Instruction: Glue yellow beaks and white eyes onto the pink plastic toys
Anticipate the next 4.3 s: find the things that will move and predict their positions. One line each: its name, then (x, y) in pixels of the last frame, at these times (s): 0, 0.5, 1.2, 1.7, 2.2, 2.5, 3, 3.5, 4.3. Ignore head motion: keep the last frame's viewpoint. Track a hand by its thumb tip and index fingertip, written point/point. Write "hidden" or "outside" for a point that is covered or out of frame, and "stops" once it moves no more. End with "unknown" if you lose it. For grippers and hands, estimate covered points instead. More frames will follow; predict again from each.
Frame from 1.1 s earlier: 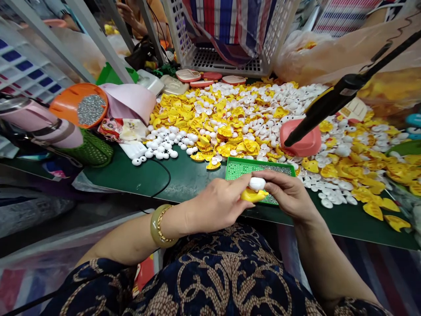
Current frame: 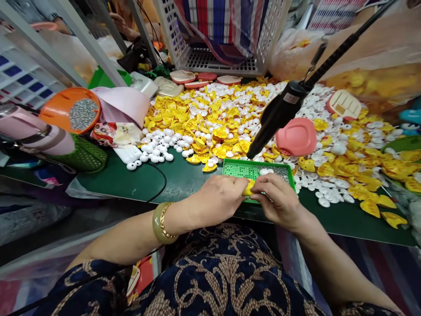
pink plastic toy with yellow beak: (249, 191) (259, 214) (248, 200) (251, 211) (252, 219) (248, 217) (248, 219) (247, 223) (247, 226)
white plastic eye pair: (266, 171) (266, 171) (264, 172) (258, 197) (253, 206) (251, 202) (251, 206) (249, 212) (247, 215)
left hand: (245, 194)/(246, 191) (256, 217)/(252, 216) (244, 207)/(239, 206) (245, 216)/(248, 198) (241, 224)/(249, 200) (238, 220)/(245, 195) (236, 224)/(246, 200) (236, 226)/(244, 201) (236, 229)/(246, 208)
right hand: (253, 195)/(250, 195) (262, 216)/(260, 214) (256, 173)/(261, 171) (266, 197)/(260, 187) (256, 203)/(249, 196) (255, 200)/(250, 190) (254, 210)/(245, 199) (255, 215)/(241, 202) (253, 218)/(240, 208)

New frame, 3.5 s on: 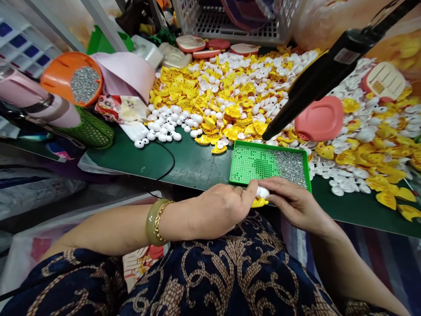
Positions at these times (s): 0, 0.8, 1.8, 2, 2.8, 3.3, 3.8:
pink plastic toy with yellow beak: (259, 203) (258, 206) (238, 199) (229, 202) (235, 190) (243, 182) (248, 177)
white plastic eye pair: (262, 192) (260, 196) (248, 179) (244, 179) (242, 161) (245, 152) (247, 147)
black electric screwdriver: (316, 82) (316, 82) (316, 82) (316, 82) (354, 71) outside (331, 120)
left hand: (245, 205)/(257, 181) (246, 208)/(258, 189) (247, 189)/(238, 195) (244, 190)/(238, 194) (244, 175)/(243, 169) (248, 162)/(246, 162) (252, 157)/(248, 156)
right hand: (267, 196)/(254, 181) (265, 199)/(253, 188) (248, 185)/(242, 179) (244, 188)/(239, 177) (304, 97)/(334, 86) (376, 101)/(389, 98) (306, 140)/(295, 123)

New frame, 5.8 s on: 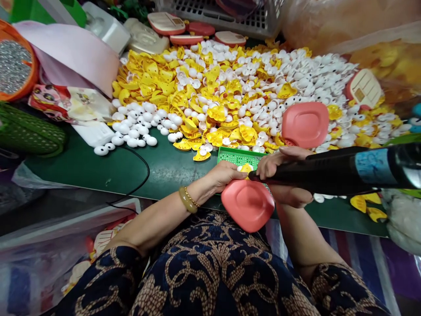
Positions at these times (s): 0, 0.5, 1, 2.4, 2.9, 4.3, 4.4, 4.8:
black electric screwdriver: hidden hidden (328, 151) hidden (403, 158) hidden hidden hidden
pink plastic toy with yellow ring: (305, 125) (305, 125) (305, 125) (305, 125) (305, 125) (307, 186) (296, 172) (244, 171)
left hand: (250, 176)/(235, 175) (250, 177)/(237, 177) (248, 177)/(238, 175) (252, 181)/(244, 182) (255, 181)/(248, 182) unknown

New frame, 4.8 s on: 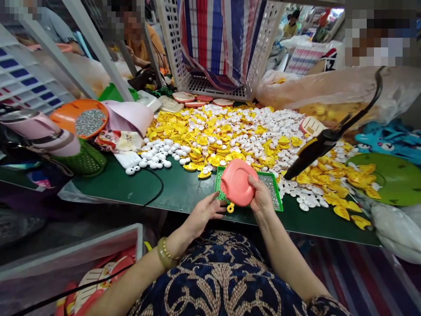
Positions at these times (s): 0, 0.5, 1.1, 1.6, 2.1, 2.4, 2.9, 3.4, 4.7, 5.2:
pink plastic toy with yellow ring: (239, 183) (206, 197) (225, 218) (225, 217) (226, 183) (222, 180) (219, 185) (222, 189) (226, 197) (227, 198)
yellow lower beak piece: hidden hidden (227, 185) (244, 192) (235, 171) (231, 159) (225, 163) (229, 167) (231, 173) (234, 173)
left hand: (223, 202)/(225, 193) (201, 198)/(204, 198) (220, 217)/(211, 217) (226, 202)/(226, 191) (230, 172)/(226, 173) (227, 168)/(223, 169) (224, 171)/(220, 173) (228, 176)/(221, 177) (229, 181)/(224, 182) (230, 180)/(226, 181)
right hand: (247, 176)/(247, 176) (235, 156)/(239, 146) (224, 192)/(221, 177) (238, 195)/(246, 181) unknown

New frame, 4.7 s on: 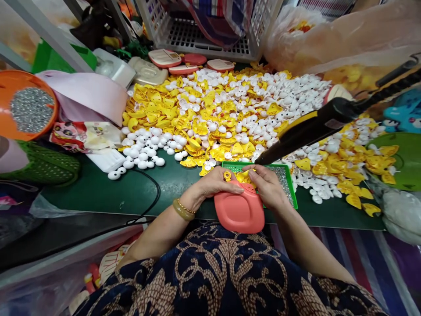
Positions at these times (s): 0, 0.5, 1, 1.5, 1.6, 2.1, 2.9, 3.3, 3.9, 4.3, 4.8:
pink plastic toy with yellow ring: (239, 208) (242, 212) (238, 216) (242, 212) (240, 205) (253, 200) (231, 207) (209, 188) (203, 196) (206, 193) (218, 194)
yellow lower beak piece: (244, 177) (249, 180) (248, 183) (246, 178) (240, 173) (262, 173) (238, 167) (209, 152) (201, 166) (203, 164) (214, 165)
left hand: (243, 191)/(234, 187) (246, 191)/(238, 188) (245, 196)/(235, 190) (244, 189)/(234, 186) (243, 184)/(233, 183) (233, 214)/(231, 191) (221, 178)/(232, 171) (206, 165)/(205, 159) (197, 173)/(201, 169) (199, 172)/(201, 169) (211, 174)/(210, 170)
right hand: (248, 172)/(243, 172) (254, 177)/(248, 176) (252, 181)/(245, 178) (247, 174)/(242, 172) (244, 173)/(242, 169) (261, 181)/(257, 177) (242, 175)/(233, 173) (214, 151)/(214, 147) (224, 117)/(223, 112) (247, 133)/(249, 132) (233, 124)/(234, 126)

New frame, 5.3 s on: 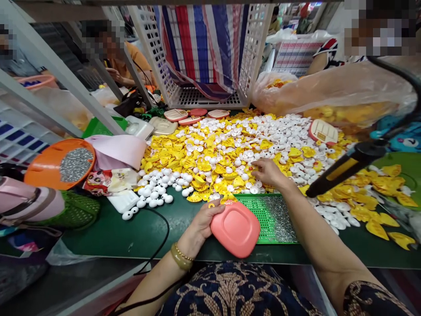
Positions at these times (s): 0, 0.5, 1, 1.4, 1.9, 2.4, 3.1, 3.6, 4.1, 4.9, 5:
pink plastic toy with yellow ring: (235, 229) (227, 242) (203, 248) (213, 242) (230, 234) (233, 237) (229, 245) (231, 249) (236, 256) (232, 252) (234, 249)
yellow lower beak piece: (229, 199) (220, 208) (196, 213) (207, 209) (225, 202) (228, 204) (224, 211) (229, 213) (234, 226) (238, 220) (237, 213)
yellow upper beak piece: (235, 209) (235, 209) (235, 209) (235, 209) (235, 209) (235, 209) (235, 209) (248, 204) (237, 219) (240, 213) (238, 208)
left hand: (228, 209)/(226, 204) (219, 218)/(219, 212) (195, 226)/(199, 217) (205, 221)/(209, 212) (225, 212)/(224, 205) (229, 215)/(227, 208) (223, 222)/(220, 216) (228, 226)/(228, 218) (239, 232)/(242, 221) (237, 222)/(244, 221) (236, 218)/(243, 219)
right hand: (252, 171)/(250, 166) (249, 167)/(250, 160) (193, 181)/(191, 182) (228, 151)/(229, 147) (260, 162)/(258, 161) (240, 186)/(232, 179) (261, 219)/(253, 206) (246, 213)/(243, 202) (244, 224)/(234, 220) (238, 218)/(240, 219) (237, 214)/(238, 216)

